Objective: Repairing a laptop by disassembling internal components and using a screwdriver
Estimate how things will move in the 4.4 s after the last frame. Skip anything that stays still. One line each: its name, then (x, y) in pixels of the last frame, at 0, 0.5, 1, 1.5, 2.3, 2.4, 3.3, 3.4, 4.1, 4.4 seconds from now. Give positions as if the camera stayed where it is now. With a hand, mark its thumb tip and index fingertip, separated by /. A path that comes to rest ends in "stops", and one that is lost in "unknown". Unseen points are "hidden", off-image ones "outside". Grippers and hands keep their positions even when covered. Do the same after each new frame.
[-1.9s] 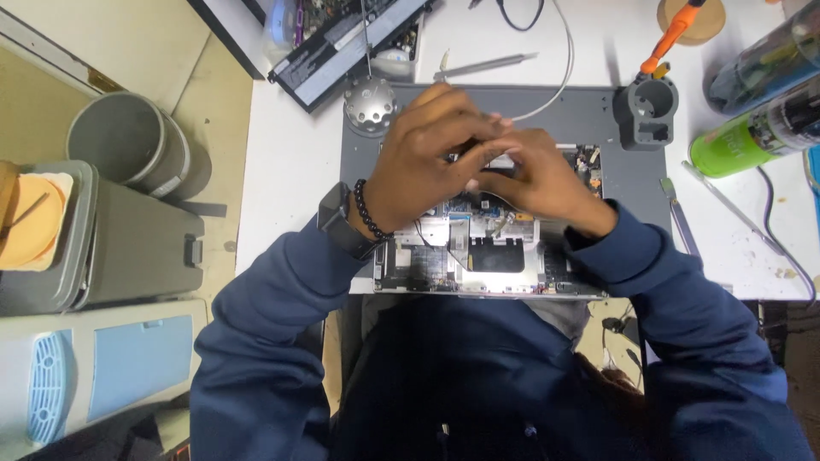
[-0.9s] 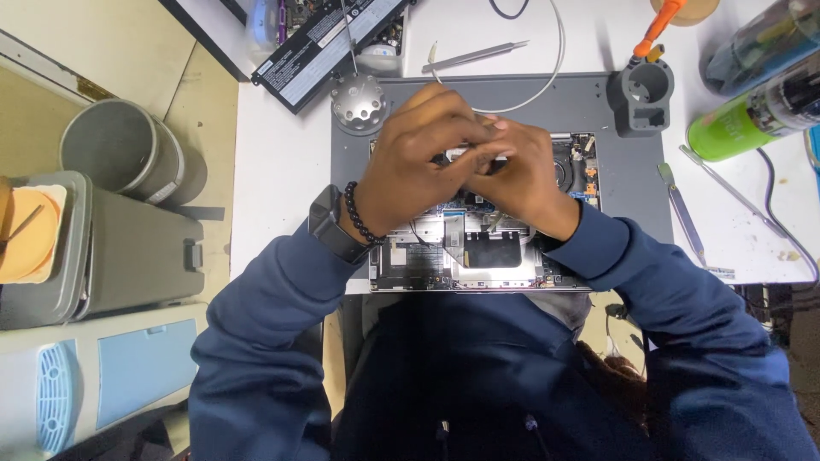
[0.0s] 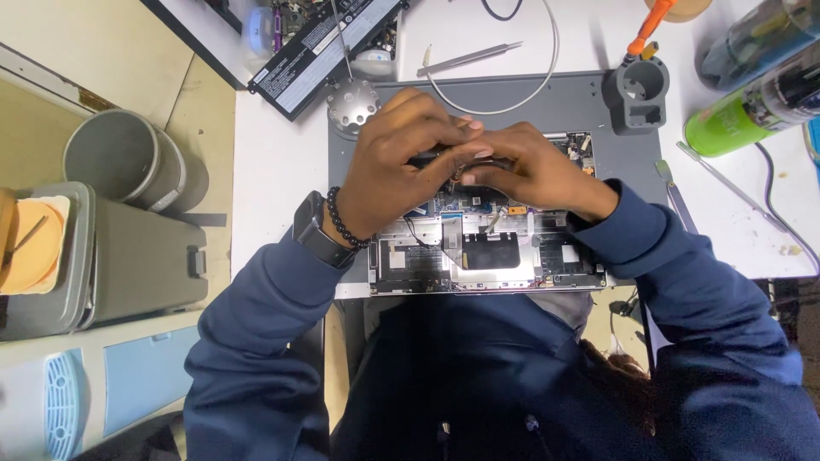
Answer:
orange and black precision screwdriver: hidden hidden (593, 184) (605, 210) (599, 212) (597, 213) (590, 209) (588, 208) (651, 210) (623, 198)
left hand: (481, 148)/(473, 140) (494, 161)/(499, 142) (456, 213)/(451, 191) (467, 221)/(445, 197) (385, 120)/(394, 131) (385, 126)/(399, 129) (432, 101)/(440, 78) (441, 101)/(446, 83) (483, 170)/(494, 132) (492, 177)/(495, 143)
right hand: (461, 180)/(443, 158) (457, 165)/(471, 153) (587, 198)/(585, 174) (598, 226)/(601, 212) (596, 226)/(600, 214) (595, 228)/(599, 214) (586, 226)/(588, 209) (585, 225)/(588, 210) (617, 212)/(649, 200) (601, 193)/(629, 192)

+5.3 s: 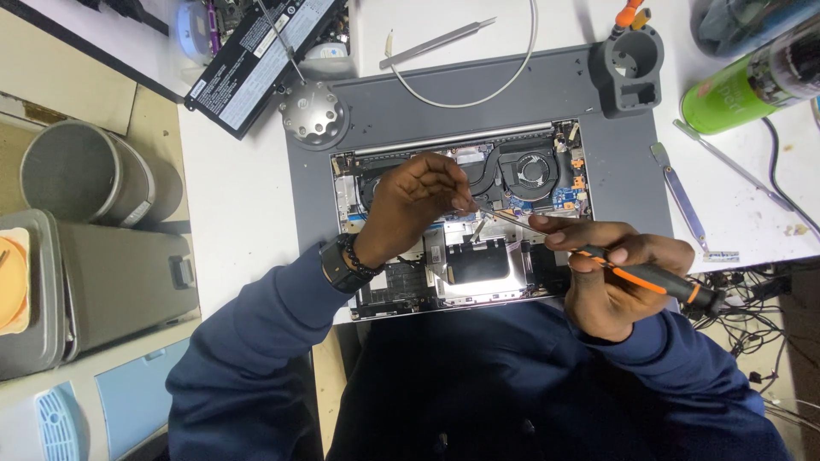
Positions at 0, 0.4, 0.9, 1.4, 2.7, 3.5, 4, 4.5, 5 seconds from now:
orange and black precision screwdriver: (609, 265) (603, 262) (601, 229) (561, 163) (539, 171) (549, 183) (552, 190) stops
left hand: (464, 197)/(463, 181) (463, 199)/(450, 192) (480, 225)/(479, 187) (450, 183)/(461, 182) (527, 182)/(552, 148) (540, 193)/(563, 163) (549, 199)/(563, 171) stops
right hand: (587, 253)/(623, 257) (579, 253)/(613, 254) (574, 226)/(621, 215) (531, 169)/(557, 156) (513, 169)/(533, 187) (523, 172)/(523, 191) (527, 173)/(520, 187) (528, 169)/(519, 179) (537, 169)/(513, 177)

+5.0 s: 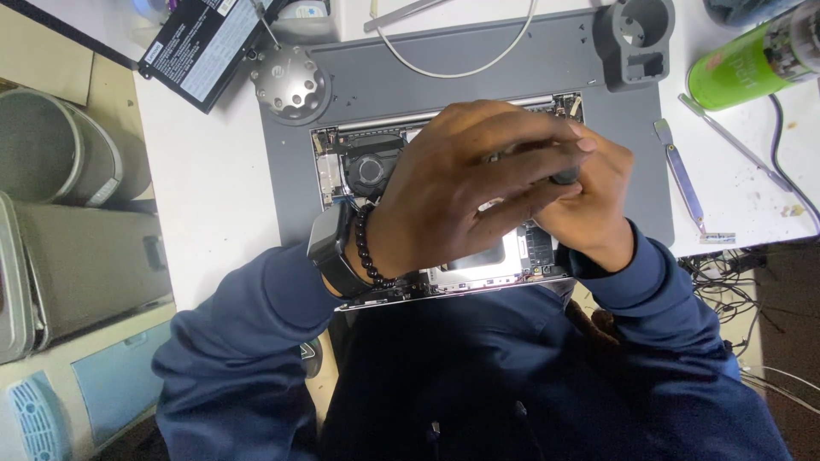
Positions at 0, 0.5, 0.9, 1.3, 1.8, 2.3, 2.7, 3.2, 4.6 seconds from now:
orange and black precision screwdriver: (564, 175) (563, 170) (555, 160) (557, 158) (562, 164) (599, 216) (597, 216) (658, 217) (656, 198)
left hand: (566, 185)/(582, 156) (561, 184)/(581, 151) (553, 173)/(577, 141) (549, 169)/(575, 137) (560, 177)/(585, 151) (452, 211)/(457, 176) (453, 210)/(456, 181) (477, 233)/(479, 208) outside
right hand: (546, 151)/(517, 159) (550, 162)/(529, 154) (542, 154)/(558, 179) (538, 160)/(565, 188) (532, 155)/(548, 174) (590, 228)/(590, 237) (587, 230)/(588, 237) (655, 219)/(630, 225) (650, 209)/(631, 211)

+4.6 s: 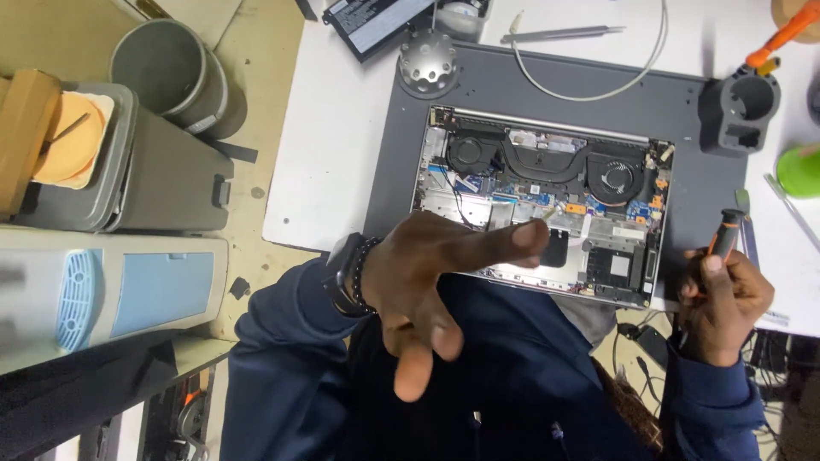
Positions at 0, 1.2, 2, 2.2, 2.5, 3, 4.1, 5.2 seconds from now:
orange and black precision screwdriver: (719, 250) (553, 295) (765, 268) (767, 248) (757, 225) (734, 257) (741, 266) (742, 257)
left hand: (397, 403)/(452, 340) (513, 402)/(628, 316) (488, 180)/(543, 159) (494, 132)/(540, 137) (504, 205)/(526, 190) (518, 160)/(524, 144) (473, 154)/(493, 150) (483, 161)/(478, 163)
right hand: (711, 257)/(689, 259) (567, 299)/(559, 281) (765, 268)/(705, 254) (767, 245)/(702, 238) (748, 220)/(689, 223) (771, 237)/(676, 245) (715, 253)/(715, 251) (719, 244)/(719, 244)

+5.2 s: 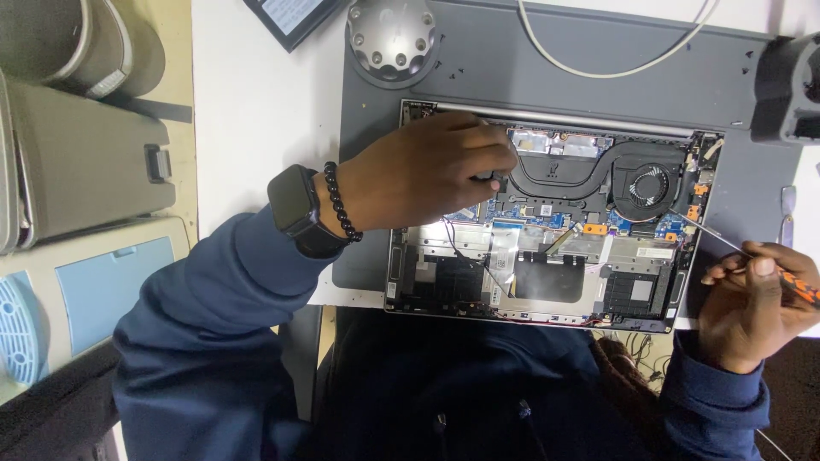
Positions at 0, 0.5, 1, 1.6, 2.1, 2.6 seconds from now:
orange and black precision screwdriver: (784, 275) (789, 280) (786, 283) (818, 270) (816, 269) (805, 288)
left hand: (483, 184)/(476, 188) (481, 185)/(494, 185) (497, 189)/(510, 185) (638, 223)/(712, 165) (661, 229)/(686, 211) (387, 298)/(380, 277)
right hand: (759, 260)/(756, 254) (754, 256)/(749, 252) (743, 251)/(735, 242) (789, 267)/(745, 307) (774, 266)/(743, 306) (801, 281)/(726, 295)

